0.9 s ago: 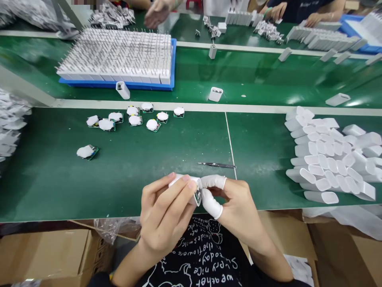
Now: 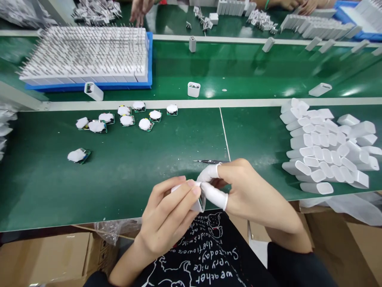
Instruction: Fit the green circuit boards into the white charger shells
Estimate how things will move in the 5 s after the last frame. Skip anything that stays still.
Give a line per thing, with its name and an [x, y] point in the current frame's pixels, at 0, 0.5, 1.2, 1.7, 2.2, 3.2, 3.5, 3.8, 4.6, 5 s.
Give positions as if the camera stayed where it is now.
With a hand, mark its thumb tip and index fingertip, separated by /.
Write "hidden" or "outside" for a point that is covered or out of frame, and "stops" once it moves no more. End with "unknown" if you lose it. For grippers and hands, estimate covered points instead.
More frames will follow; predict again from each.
white charger shell: [192, 196] [186, 201] hidden [161, 177] [184, 175] [128, 84] stops
green circuit board: [202, 200] [192, 198] [182, 193] [193, 181] [201, 172] hidden hidden hidden hidden hidden
white charger shell: hidden hidden hidden hidden hidden [297, 108] [223, 137] [157, 176] [131, 201] [173, 202]
green circuit board: [172, 110] [172, 110] [172, 110] [172, 110] [172, 110] [172, 110] [172, 110] [172, 110] [184, 126] [170, 225]
left hand: [190, 197]/[198, 187] [191, 200]/[185, 179] [192, 206]/[173, 176] [146, 162]/[183, 159] [194, 177]/[192, 155] [190, 172]/[194, 157] [206, 181]/[195, 151] [159, 173]/[160, 167] [135, 221]/[135, 182] [182, 210]/[171, 185]
right hand: [202, 184]/[200, 194] [214, 186]/[199, 187] [267, 211]/[281, 232] [274, 210]/[276, 220] unknown

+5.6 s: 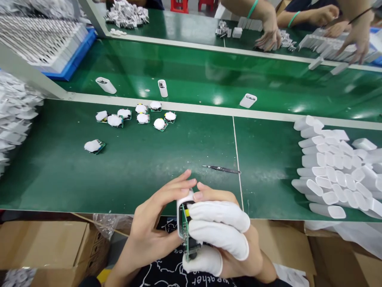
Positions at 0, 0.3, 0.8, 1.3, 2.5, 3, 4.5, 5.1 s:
white charger shell: [184, 214] [182, 213] [180, 207] [192, 197] [185, 199] [188, 191] [201, 202] [198, 196]
green circuit board: [189, 233] [188, 230] [184, 210] [190, 197] [188, 200] [192, 191] [212, 201] [208, 198]
left hand: [192, 220]/[189, 194] [194, 218]/[190, 192] [191, 207]/[185, 184] [194, 197]/[183, 182] unknown
right hand: [185, 254]/[186, 226] [183, 257]/[184, 223] [176, 249]/[183, 192] [187, 209]/[197, 169] [192, 211]/[192, 191] [190, 203]/[197, 183] [216, 189]/[206, 189] [211, 194]/[204, 198]

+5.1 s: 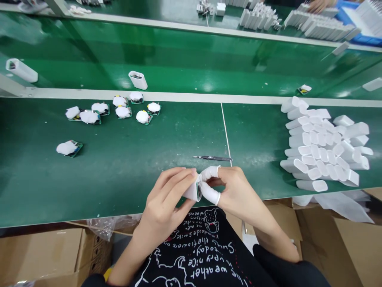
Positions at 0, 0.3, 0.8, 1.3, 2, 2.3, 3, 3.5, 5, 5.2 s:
white charger shell: [193, 187] [191, 183] [210, 92] [199, 88] stops
green circuit board: [199, 189] [193, 181] hidden hidden hidden hidden hidden hidden hidden hidden
white charger shell: [295, 165] [295, 165] [295, 165] [294, 168] [129, 170] [102, 180] [151, 203] [163, 209] [178, 194] [179, 194]
green circuit board: [143, 117] [143, 117] [143, 117] [143, 117] [143, 117] [148, 129] [126, 249] [153, 240] [175, 197] [176, 197]
left hand: [191, 189]/[198, 176] [192, 184]/[190, 167] [182, 163]/[184, 149] [199, 173]/[206, 161] [128, 172]/[116, 153] [103, 179]/[80, 160] [154, 210]/[136, 180] [168, 212]/[156, 185] [177, 195]/[162, 187] [175, 195]/[159, 190]
right hand: [201, 185]/[195, 190] [203, 187]/[194, 172] [203, 76]/[208, 73] [301, 167]/[299, 174] [148, 123]/[138, 122] [149, 143]/[142, 132] unknown

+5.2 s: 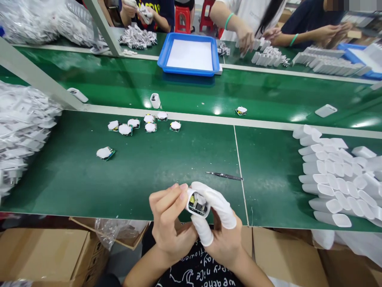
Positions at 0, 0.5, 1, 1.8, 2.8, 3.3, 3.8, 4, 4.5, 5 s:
white charger shell: [198, 203] [193, 207] [193, 205] [196, 176] [186, 174] [191, 145] [176, 144] [124, 169] [103, 180] [165, 176]
green circuit board: [241, 111] [241, 111] [241, 111] [241, 111] [241, 111] [241, 111] [241, 111] [241, 111] [180, 109] [192, 136]
left hand: [193, 204]/[187, 195] [193, 206]/[177, 200] unknown
right hand: [195, 213]/[199, 191] [190, 218]/[199, 202] [192, 216]/[200, 200] [202, 168]/[182, 175] [196, 169]/[191, 165] [204, 148]/[205, 142] [185, 146]/[181, 145] [152, 146]/[150, 151] [177, 115]/[177, 110] [176, 158]/[169, 156]

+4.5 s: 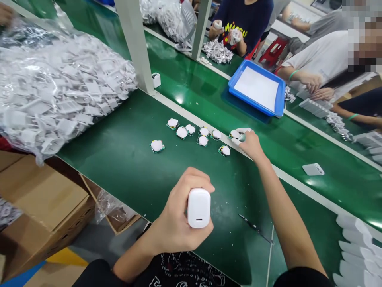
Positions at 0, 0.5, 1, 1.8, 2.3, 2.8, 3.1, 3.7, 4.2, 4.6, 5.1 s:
white charger shell: [199, 207] [246, 229] [281, 147] [252, 133] stops
white charger shell: outside outside outside outside [221, 220] [245, 242] [270, 280] outside outside outside [288, 280]
green circuit board: [236, 136] [238, 168] [238, 168] [238, 168] [240, 167] [296, 247] outside outside outside outside outside
left hand: [202, 211]/[212, 193] [244, 225]/[253, 210] [231, 206]/[240, 190] [266, 283]/[275, 249] [234, 234]/[227, 207] [244, 254]/[252, 219] [262, 284]/[281, 259] outside outside outside/[302, 279] [273, 273]/[302, 268]
right hand: [233, 140]/[232, 134] [252, 208]/[226, 188] [273, 147]/[277, 145] outside [240, 174]/[233, 166] [287, 244]/[287, 219] outside outside outside outside/[313, 271] outside

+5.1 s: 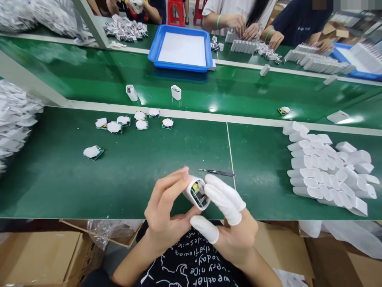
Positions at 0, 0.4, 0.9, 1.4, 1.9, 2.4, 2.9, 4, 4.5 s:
white charger shell: [196, 193] [194, 192] [198, 195] [200, 197] [192, 192] [198, 196] [194, 191] [210, 150] [183, 182]
green circuit board: [199, 194] [195, 192] [203, 197] [206, 198] [196, 193] [203, 198] [197, 191] hidden hidden
left hand: [199, 196]/[192, 178] [198, 195]/[186, 180] [195, 195]/[198, 188] [193, 197]/[199, 189] [191, 194]/[190, 180] [194, 195]/[200, 187] [195, 196]/[193, 176] [156, 171]/[152, 157] [191, 191]/[178, 159]
right hand: [193, 214]/[208, 185] [204, 211]/[206, 182] [210, 189]/[199, 188] [213, 190]/[203, 196] [206, 188]/[195, 189] [206, 190]/[200, 193] [208, 192]/[205, 180] [210, 151]/[207, 148] [188, 172]/[179, 165]

